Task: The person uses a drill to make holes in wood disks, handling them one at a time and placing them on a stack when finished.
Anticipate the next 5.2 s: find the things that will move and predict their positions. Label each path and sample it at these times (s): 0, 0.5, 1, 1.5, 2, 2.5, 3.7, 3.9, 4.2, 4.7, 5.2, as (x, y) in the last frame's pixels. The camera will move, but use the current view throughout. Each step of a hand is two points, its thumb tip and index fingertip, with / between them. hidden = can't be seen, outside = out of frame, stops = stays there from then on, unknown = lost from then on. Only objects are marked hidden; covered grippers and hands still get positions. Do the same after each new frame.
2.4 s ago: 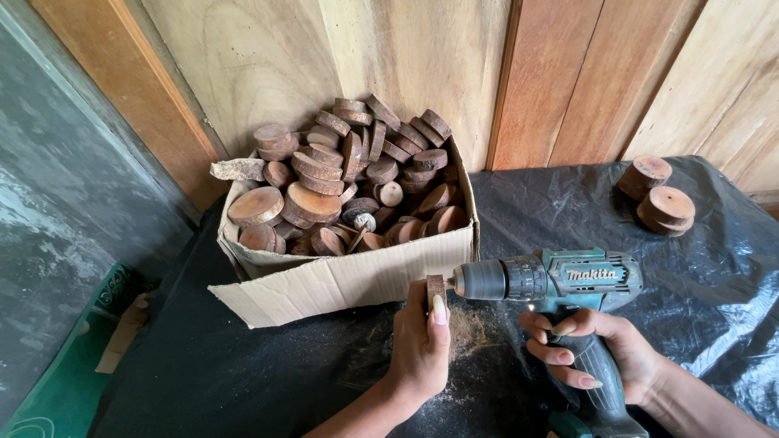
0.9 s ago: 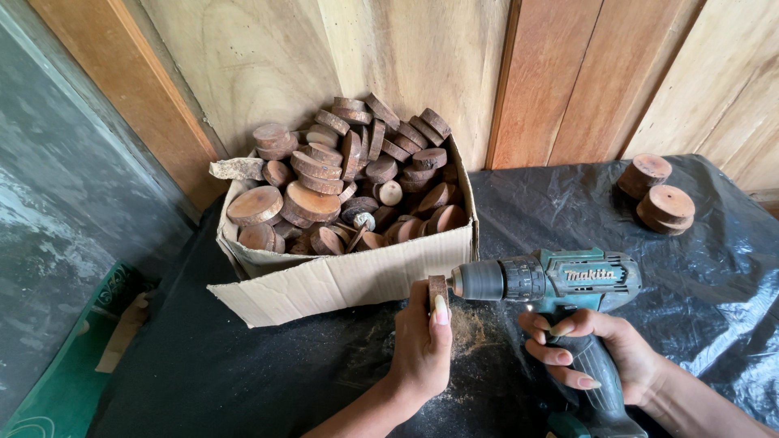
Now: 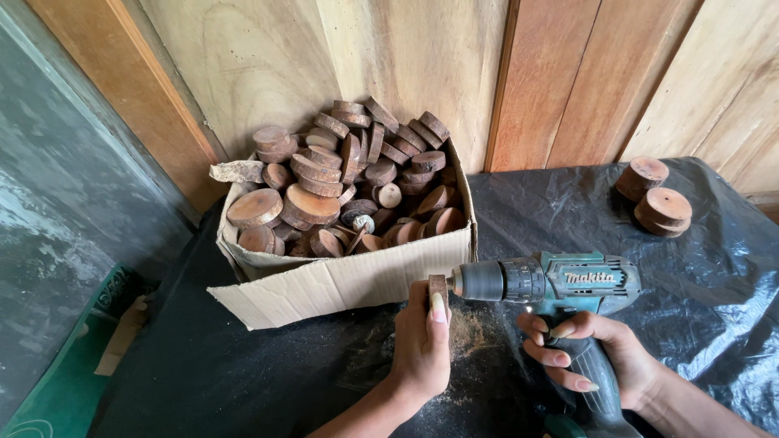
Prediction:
teal Makita cordless drill: (573, 297) (583, 298) (585, 299) (585, 299) (584, 299) (581, 299) (581, 298) (583, 298) (587, 297) (591, 291) (566, 299)
large pale wood disk: (438, 297) (438, 295) (435, 295) (432, 295) (432, 294) (436, 296) (436, 294) (432, 293) (426, 291) (418, 305) (429, 309)
left hand: (439, 300)/(446, 312) (433, 298)/(450, 304) (428, 298)/(446, 301) (424, 297)/(444, 300) (424, 295)/(442, 305) (435, 298)/(448, 305) (430, 296)/(447, 304) (426, 294)/(442, 306) (416, 292)/(436, 307) (384, 290)/(449, 299) (401, 276)/(480, 308)
right hand: (560, 334)/(549, 335) (566, 335)/(553, 335) (566, 334)/(555, 335) (567, 334)/(555, 334) (566, 334)/(553, 334) (565, 334)/(551, 334) (566, 332)/(553, 334) (568, 332)/(554, 333) (571, 329)/(556, 332) (574, 322)/(547, 323) (554, 319)/(534, 328)

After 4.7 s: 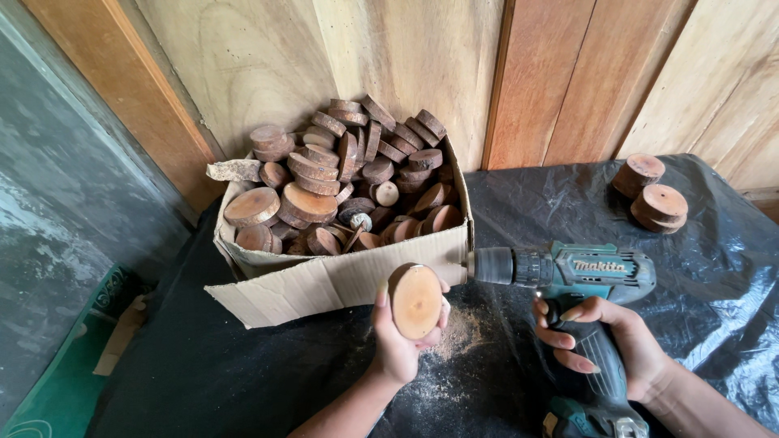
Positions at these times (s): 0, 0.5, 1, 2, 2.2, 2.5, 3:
teal Makita cordless drill: (584, 285) (563, 292) (550, 291) (555, 286) stops
large pale wood disk: (415, 302) (425, 305) (423, 301) (433, 305) (443, 320) (452, 318) (458, 315)
left hand: (381, 286)/(446, 296) (398, 273)/(477, 304) (397, 266)/(474, 299) (404, 266)/(486, 305) (422, 278)/(485, 317) (441, 297)/(478, 300) (493, 331)/(447, 279)
right hand: (570, 317)/(544, 318) (550, 314)/(531, 324) (543, 303)/(525, 324) (512, 297)/(529, 278) (454, 321)/(442, 284) (470, 281)/(469, 308) (467, 304)/(471, 308)

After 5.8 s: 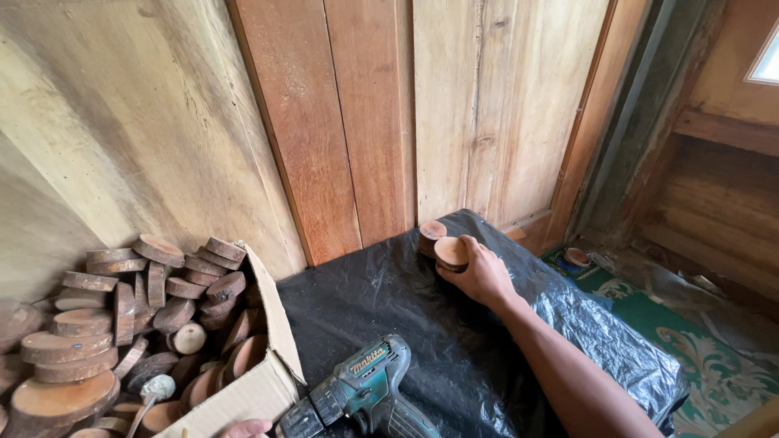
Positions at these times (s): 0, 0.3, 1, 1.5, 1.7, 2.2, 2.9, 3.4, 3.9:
teal Makita cordless drill: (368, 392) (368, 392) (368, 392) (368, 392) (368, 392) (368, 392) (368, 392) (358, 388) (354, 399)
small brown wood disk: hidden hidden hidden hidden hidden (83, 396) (169, 395) (230, 429) outside
right hand: (436, 270)/(459, 241) (435, 272)/(457, 243) (381, 367)/(430, 359) (408, 421)/(428, 397) (408, 420)/(426, 397) (412, 416)/(416, 400) (412, 422)/(424, 402) (381, 419)/(412, 396) (374, 423)/(379, 431)

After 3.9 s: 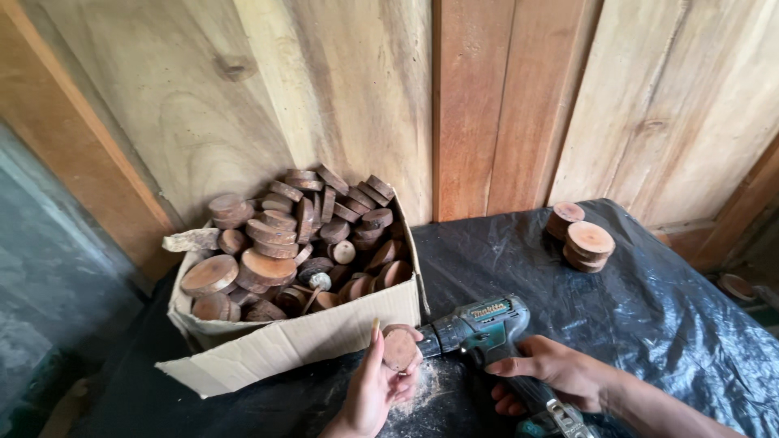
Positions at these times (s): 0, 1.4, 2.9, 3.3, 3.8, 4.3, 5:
teal Makita cordless drill: (488, 335) (555, 322) (517, 329) (516, 328) stops
small brown wood disk: (398, 348) (382, 338) (390, 346) stops
left hand: (377, 330)/(419, 340) (366, 326)/(405, 335) (369, 325)/(414, 344) (370, 329)/(409, 350) stops
right hand: (491, 366)/(490, 375) (564, 339)/(523, 339) (517, 350)/(489, 357) (518, 354)/(489, 358) (513, 351)/(492, 363) (515, 353)/(486, 360) (515, 358)/(486, 361)

